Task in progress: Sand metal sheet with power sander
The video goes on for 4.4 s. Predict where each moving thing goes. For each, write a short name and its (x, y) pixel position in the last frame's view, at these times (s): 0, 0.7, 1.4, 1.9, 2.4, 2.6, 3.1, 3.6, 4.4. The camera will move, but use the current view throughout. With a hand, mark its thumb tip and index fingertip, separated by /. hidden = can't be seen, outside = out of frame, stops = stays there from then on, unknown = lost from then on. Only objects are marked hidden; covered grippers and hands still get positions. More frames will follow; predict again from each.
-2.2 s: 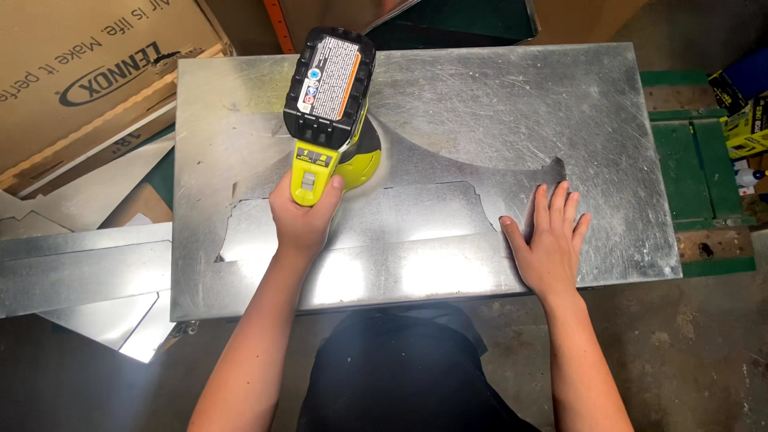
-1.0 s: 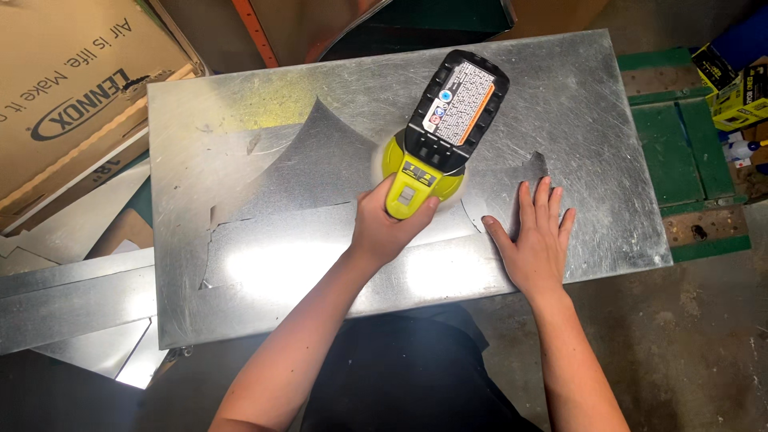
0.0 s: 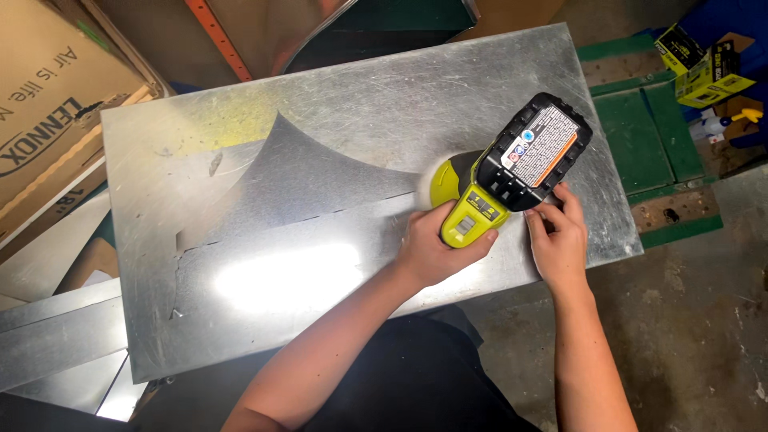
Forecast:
lime green and black cordless power sander: (502, 178) (491, 187) (422, 202) (316, 197) (260, 219) (241, 224) (192, 219) (225, 179) (303, 154)
left hand: (493, 233)/(475, 228) (485, 243)/(467, 236) (420, 259)/(400, 256) (328, 256)/(318, 261) (274, 276)/(265, 289) (255, 280)/(247, 294) (218, 274)/(214, 290) (242, 230)/(235, 246) (315, 213)/(302, 227)
right hand: (529, 211)/(532, 208) (530, 212)/(531, 210) (481, 216)/(482, 195) (454, 226)/(479, 195) (470, 215)/(478, 195) (458, 222)/(477, 195) (446, 228)/(474, 193) stops

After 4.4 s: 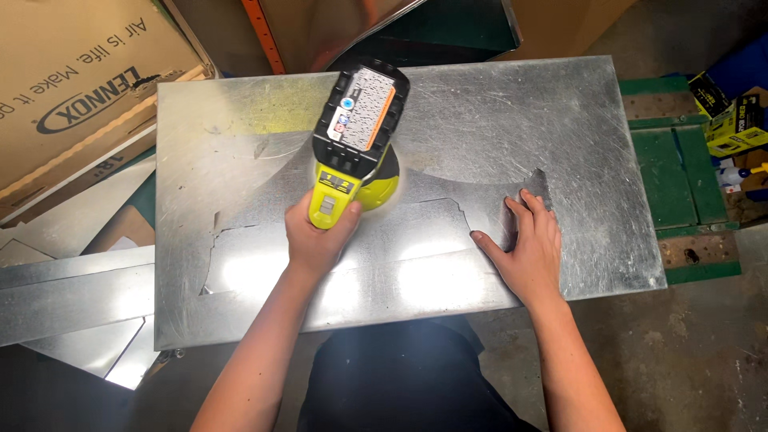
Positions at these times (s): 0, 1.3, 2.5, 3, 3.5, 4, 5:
lime green and black cordless power sander: (355, 146) (425, 184) (534, 186) (570, 176) (567, 169) (522, 192) (415, 172)
left hand: (359, 204)/(343, 216) (426, 238)/(410, 248) (534, 239)/(518, 248) (568, 228)/(551, 235) (568, 223)/(549, 230) (521, 244)/(506, 249) (426, 225)/(412, 240)
right hand: (473, 235)/(506, 203) (548, 216)/(534, 200) (562, 221)/(562, 208) (565, 221)/(588, 223) (565, 222)/(586, 225) (562, 221)/(560, 213) (559, 220)/(555, 210)

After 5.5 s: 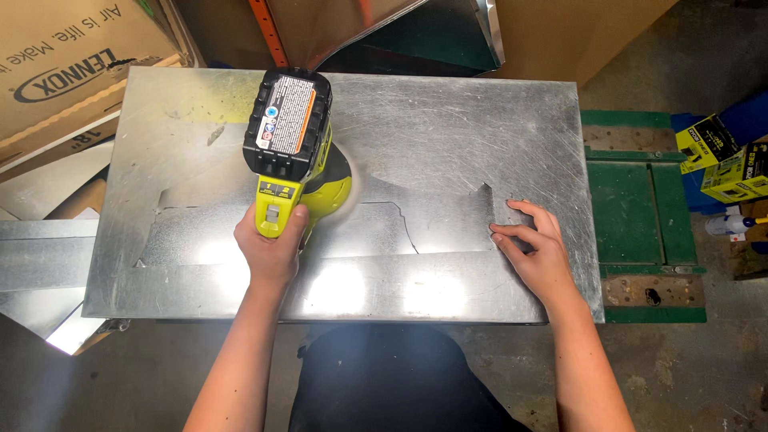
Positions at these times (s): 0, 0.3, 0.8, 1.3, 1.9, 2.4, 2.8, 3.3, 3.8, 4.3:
lime green and black cordless power sander: (295, 156) (278, 142) (266, 129) (230, 145) (174, 197) (152, 204) (188, 194) (229, 179) (276, 183) (266, 201)
left hand: (303, 208)/(290, 222) (287, 192)/(276, 206) (266, 178)/(257, 190) (237, 198)/(227, 210) (178, 255)/(168, 265) (160, 264)/(152, 273) (196, 253)/(184, 264) (205, 235)/(232, 246) (249, 234)/(265, 253) (221, 250)/(247, 265)
right hand: (495, 238)/(492, 227) (493, 239)/(489, 228) (412, 236)/(420, 207) (406, 234)/(426, 198) (393, 230)/(425, 197) (391, 228)/(425, 196) stops

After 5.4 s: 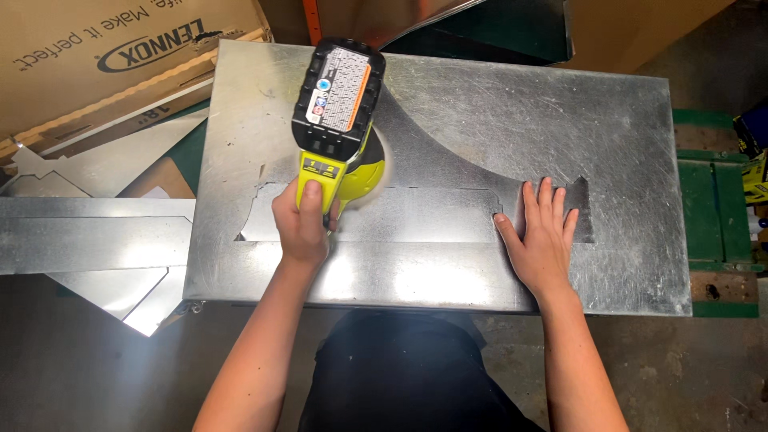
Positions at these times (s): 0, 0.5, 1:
lime green and black cordless power sander: (340, 130) (398, 137) (389, 130)
left hand: (316, 179)/(335, 203) (368, 184)/(380, 212) (347, 177)/(362, 198)

